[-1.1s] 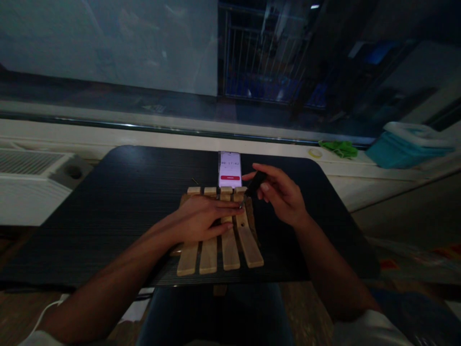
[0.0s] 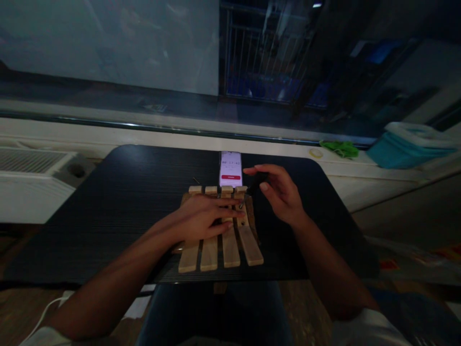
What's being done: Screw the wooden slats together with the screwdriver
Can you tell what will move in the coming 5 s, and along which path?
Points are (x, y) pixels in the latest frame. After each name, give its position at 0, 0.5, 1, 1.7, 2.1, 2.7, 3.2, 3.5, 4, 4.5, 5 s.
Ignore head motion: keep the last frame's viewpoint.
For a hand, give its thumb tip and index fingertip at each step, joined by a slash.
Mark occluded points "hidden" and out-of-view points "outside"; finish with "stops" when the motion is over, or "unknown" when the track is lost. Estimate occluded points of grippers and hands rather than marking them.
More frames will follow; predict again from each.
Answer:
left hand: (230, 223)/(243, 215) (229, 217)/(244, 215) (229, 216)/(243, 213) (228, 216)/(243, 213) (226, 216)/(244, 213) stops
right hand: (260, 186)/(254, 170) (253, 184)/(251, 168) (248, 188)/(247, 172) (251, 191)/(248, 174) (249, 189)/(255, 169) (259, 190)/(251, 171) (252, 191)/(251, 173) (251, 191)/(250, 172) (258, 189)/(250, 171) (254, 190)/(248, 174) (249, 191)/(249, 175)

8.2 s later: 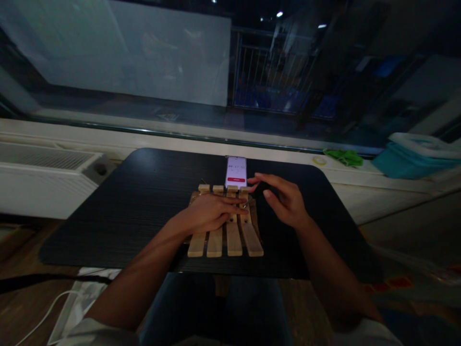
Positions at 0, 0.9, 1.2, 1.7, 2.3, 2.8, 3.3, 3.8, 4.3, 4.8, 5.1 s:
right hand: (262, 192)/(253, 175) (256, 194)/(250, 178) (257, 191)/(252, 176) (252, 190)/(250, 175) (254, 191)/(247, 177) (252, 191)/(248, 177) (255, 192)/(249, 174) (255, 190)/(251, 176) (253, 190)/(251, 175) (257, 191)/(250, 179) (258, 190)/(251, 178)

